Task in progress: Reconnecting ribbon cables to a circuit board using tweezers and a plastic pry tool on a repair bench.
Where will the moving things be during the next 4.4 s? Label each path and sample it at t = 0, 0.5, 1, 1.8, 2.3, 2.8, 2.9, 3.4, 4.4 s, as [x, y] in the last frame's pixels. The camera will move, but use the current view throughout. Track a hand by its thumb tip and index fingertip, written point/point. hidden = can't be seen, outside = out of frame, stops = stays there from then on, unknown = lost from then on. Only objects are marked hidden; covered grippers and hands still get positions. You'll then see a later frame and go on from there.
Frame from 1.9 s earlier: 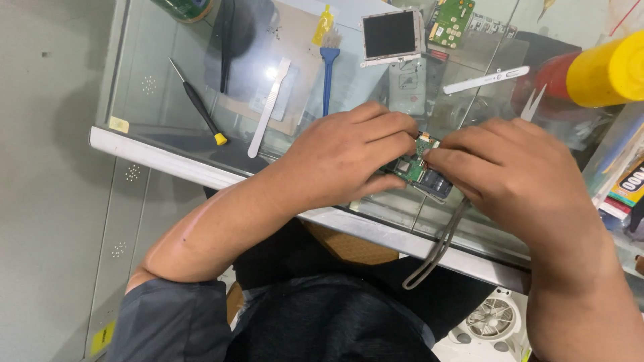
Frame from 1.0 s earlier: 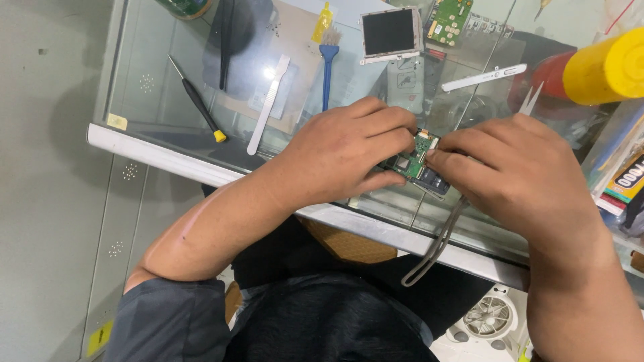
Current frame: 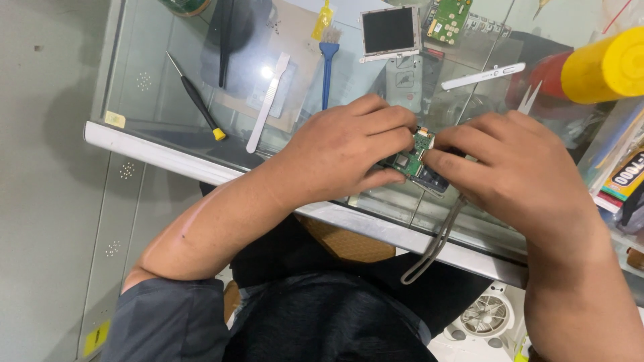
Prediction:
black curved tweezers: [223, 43] [223, 43] [223, 43] [223, 43] [223, 43] [309, 94] [329, 105] [445, 174] hidden
left hand: [401, 179]/[403, 145] [399, 179]/[400, 150] [400, 179]/[400, 149] [408, 188]/[403, 142] [134, 163]/[154, 150] [247, 62]/[219, 53] [225, 49]/[223, 41] [462, 210]/[456, 178] [392, 123]/[396, 123]
right hand: [454, 152]/[436, 156] [452, 153]/[434, 149] [445, 161]/[437, 153] [459, 149]/[442, 135] [481, 129]/[469, 114] [552, 109]/[539, 92] [556, 103]/[541, 92] [474, 191]/[469, 167] [460, 177]/[468, 158]

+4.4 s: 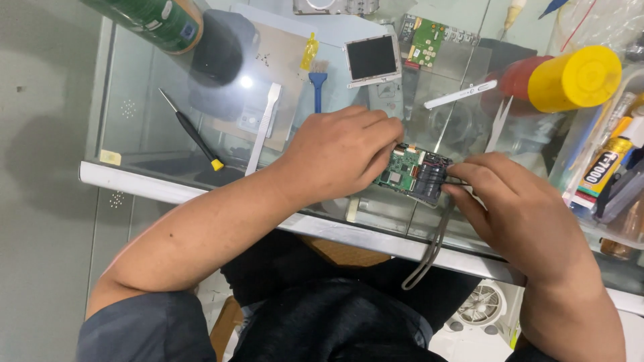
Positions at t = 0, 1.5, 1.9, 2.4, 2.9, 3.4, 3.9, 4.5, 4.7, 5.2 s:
opened camera body with green circuit board and strap: [414, 173] [413, 174] [413, 175] [411, 176] [422, 199] [412, 191] [411, 199] [410, 178] [406, 175] [403, 175]
black curved tweezers: hidden hidden hidden hidden [455, 176] [333, 169] [365, 209] [355, 202] stops
left hand: [386, 144]/[389, 143] [386, 146]/[389, 141] [386, 146]/[390, 142] [388, 146]/[390, 142] [456, 206]/[470, 173] [339, 194]/[345, 171] [371, 210]/[384, 201] [378, 202]/[387, 198] [376, 199]/[387, 195] [373, 200]/[385, 195]
right hand: [451, 188]/[457, 170] [454, 197]/[447, 174] [468, 193]/[444, 174] [465, 195]/[447, 177] [458, 191]/[488, 167] [405, 225]/[428, 153] [438, 206]/[426, 164] [431, 242]/[419, 191] [439, 260]/[413, 204] [427, 254]/[406, 201]

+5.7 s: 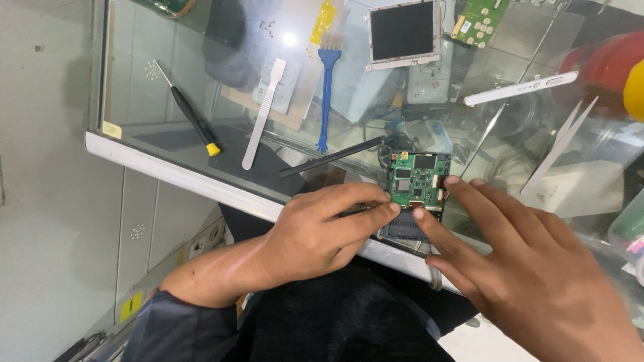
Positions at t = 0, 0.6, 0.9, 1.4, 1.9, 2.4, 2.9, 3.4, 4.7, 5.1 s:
opened camera body with green circuit board and strap: [417, 192] [415, 194] [410, 198] [406, 201] [407, 195] [412, 188] [407, 193] stops
left hand: [379, 213]/[394, 206] [384, 213]/[394, 206] [380, 213]/[394, 209] [367, 204]/[383, 198] [375, 208]/[388, 196] [379, 209]/[392, 181] [375, 206]/[390, 191] [372, 206]/[392, 197] [372, 211]/[396, 202] [368, 212]/[393, 199]
right hand: [434, 270]/[421, 214] [415, 215]/[425, 206] [414, 207]/[426, 206] [412, 205]/[422, 209] [419, 198]/[427, 197] [423, 199]/[428, 157] [419, 205]/[425, 139] [422, 202]/[430, 147] [416, 197]/[438, 152] [420, 198]/[436, 154]

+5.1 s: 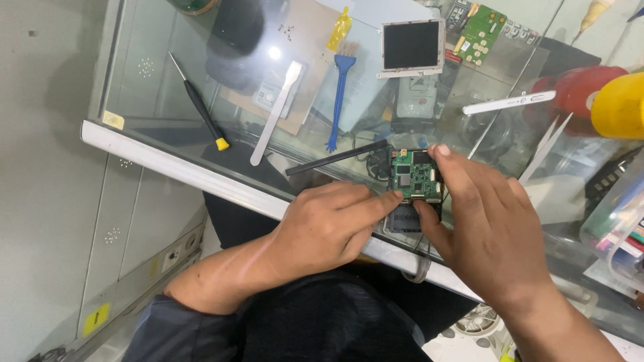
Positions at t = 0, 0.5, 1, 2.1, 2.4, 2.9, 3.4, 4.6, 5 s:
opened camera body with green circuit board and strap: [415, 189] [415, 187] [414, 187] [415, 188] [416, 189] [435, 184] [447, 184] stops
black curved tweezers: hidden hidden hidden hidden [328, 173] [326, 194] [320, 218] [379, 209] [379, 209]
blue plastic brush tool: [339, 95] [339, 95] [339, 95] [339, 95] [339, 95] [339, 95] [339, 95] [346, 78] [367, 52]
left hand: [375, 208]/[399, 196] [374, 206]/[401, 195] [381, 206]/[407, 195] [374, 206]/[394, 189] [335, 176]/[346, 155] [338, 196]/[353, 176] [340, 207]/[357, 199] [334, 100]/[305, 103] outside
right hand: [419, 198]/[440, 155] [419, 198]/[440, 153] [418, 198]/[440, 153] [417, 210]/[441, 148] [406, 233]/[459, 142] [434, 237]/[454, 143] [573, 165]/[566, 111] [591, 148]/[596, 114] [547, 177]/[558, 130]

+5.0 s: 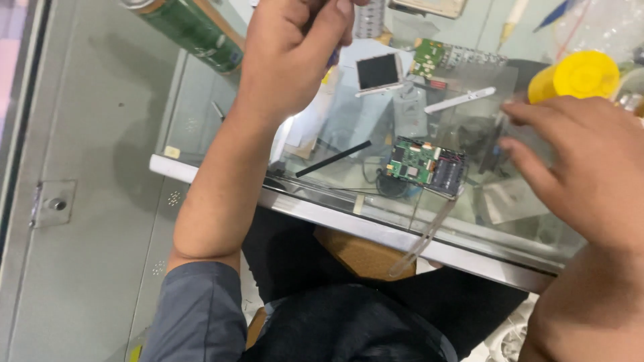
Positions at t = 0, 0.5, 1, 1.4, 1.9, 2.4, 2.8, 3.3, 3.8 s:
opened camera body with green circuit board and strap: [427, 167] [427, 167] [439, 171] [433, 169] [444, 171] [437, 175] [449, 177] [442, 182] [430, 171]
blue plastic brush tool: [333, 58] [385, 32] [422, 144] [417, 135] [417, 160] [418, 149] [438, 150] [444, 153] [431, 123]
left hand: [346, 12]/outside [390, 30]/[409, 27] [428, 151]/[415, 151] [423, 142]/[408, 137] [426, 163]/[414, 161] [421, 158]/[400, 155] [452, 164]/[438, 159] [462, 157]/[441, 148] [453, 134]/[436, 132]
right hand: [503, 145]/[505, 109] [469, 184]/[473, 131] [441, 201]/[452, 145] [442, 204]/[454, 147] [442, 198]/[449, 144] [441, 206]/[450, 149] [441, 211]/[461, 160] [441, 209]/[464, 160] [441, 209]/[458, 153]

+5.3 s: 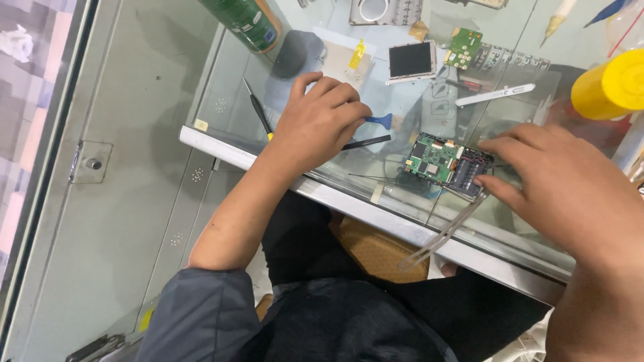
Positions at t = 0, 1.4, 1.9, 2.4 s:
clear plastic zip bag: [627, 32] [627, 32] outside outside
left hand: [361, 115]/[365, 115] [449, 145]/[448, 136] [414, 30]/[421, 36] [373, 3]/[372, 23]
right hand: [480, 185]/[484, 144] [509, 154]/[484, 139] unknown

